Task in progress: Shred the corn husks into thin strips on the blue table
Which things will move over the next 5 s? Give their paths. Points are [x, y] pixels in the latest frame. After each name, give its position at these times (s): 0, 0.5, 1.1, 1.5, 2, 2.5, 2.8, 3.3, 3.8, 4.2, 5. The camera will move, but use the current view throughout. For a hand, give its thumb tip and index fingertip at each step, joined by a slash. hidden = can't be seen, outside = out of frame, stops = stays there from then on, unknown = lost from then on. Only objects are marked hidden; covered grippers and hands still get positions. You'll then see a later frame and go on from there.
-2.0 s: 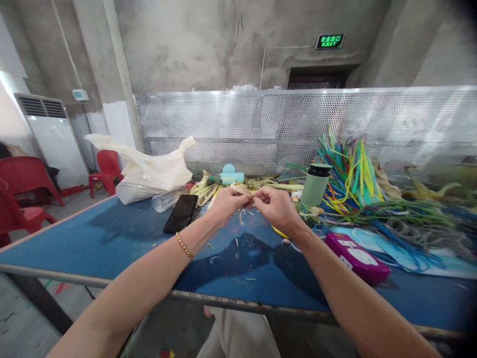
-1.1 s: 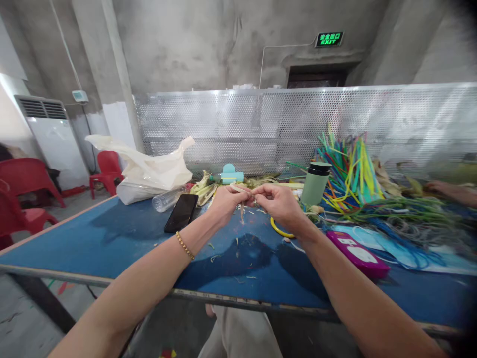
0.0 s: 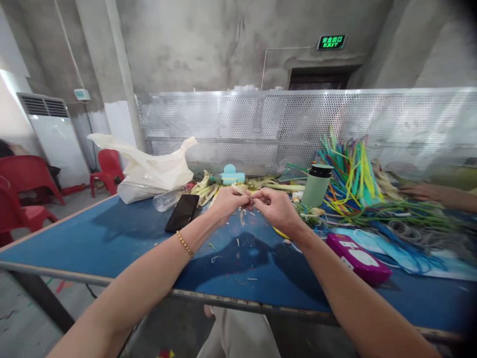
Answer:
left hand: [251, 203]/[254, 202] [250, 201]/[253, 201] [253, 194]/[252, 193] [258, 197]/[258, 198] [257, 198]/[255, 197] [257, 199]/[256, 198] [255, 196]/[253, 197] [262, 203]/[260, 207] [262, 211]/[257, 209] [262, 212]/[256, 211] [258, 201]/[255, 206]
right hand: [255, 201]/[249, 202] [256, 200]/[251, 201] [258, 189]/[257, 200] [254, 191]/[260, 196] [254, 191]/[260, 197] [253, 192]/[259, 197] [259, 187]/[261, 190] [255, 196]/[258, 199] [251, 199]/[255, 203] [250, 200]/[255, 203] [257, 200]/[255, 204]

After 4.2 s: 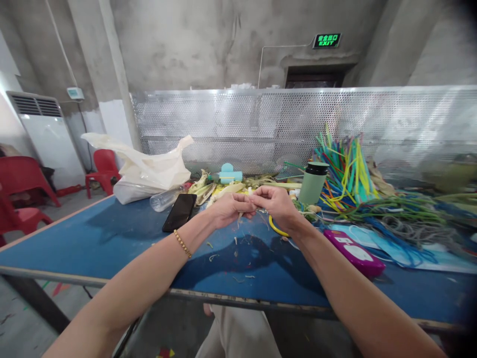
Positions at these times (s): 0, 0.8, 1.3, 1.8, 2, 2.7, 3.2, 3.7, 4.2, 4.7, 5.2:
pale corn husk strip: [250, 199] [247, 199] [245, 199] [245, 200] [246, 199] [245, 190] [248, 192] [244, 188] stops
left hand: [259, 210]/[253, 209] [255, 199]/[252, 204] [253, 200]/[249, 202] [251, 202]/[250, 204] [251, 203]/[251, 203] [245, 185]/[246, 187] [253, 193]/[253, 193] [251, 192]/[248, 192] [252, 190]/[248, 198] [252, 186]/[248, 194] [251, 188]/[243, 194]
right hand: [247, 198]/[252, 201] [254, 198]/[252, 202] [251, 197]/[250, 201] [253, 197]/[252, 201] [253, 195]/[252, 200] [253, 190]/[255, 201] [248, 193]/[251, 200] [246, 194]/[248, 199] stops

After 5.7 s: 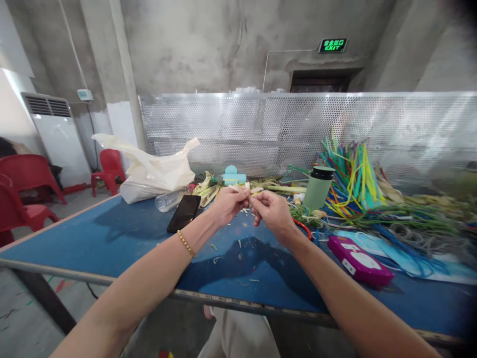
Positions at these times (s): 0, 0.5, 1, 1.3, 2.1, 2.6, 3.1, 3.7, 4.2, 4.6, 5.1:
pale corn husk strip: [248, 192] [251, 191] [254, 192] [252, 199] [260, 204] [253, 198] [260, 197] [262, 196] [259, 199] [258, 198] [253, 195]
left hand: [255, 190]/[249, 197] [256, 194]/[253, 192] [259, 196]/[255, 198] [257, 193]/[252, 198] [264, 206]/[261, 211] [257, 199]/[257, 198] [260, 204]/[260, 203] [261, 208]/[263, 205] [259, 197]/[260, 206] [259, 203]/[257, 203] [259, 197]/[259, 194]
right hand: [249, 197]/[254, 204] [251, 194]/[254, 203] [252, 197]/[254, 204] [265, 186]/[263, 196] [258, 191]/[260, 198] [260, 192]/[256, 194] [261, 191]/[265, 199] [264, 189]/[267, 196] [262, 191]/[263, 197] [261, 189]/[261, 195] [260, 189]/[262, 201]

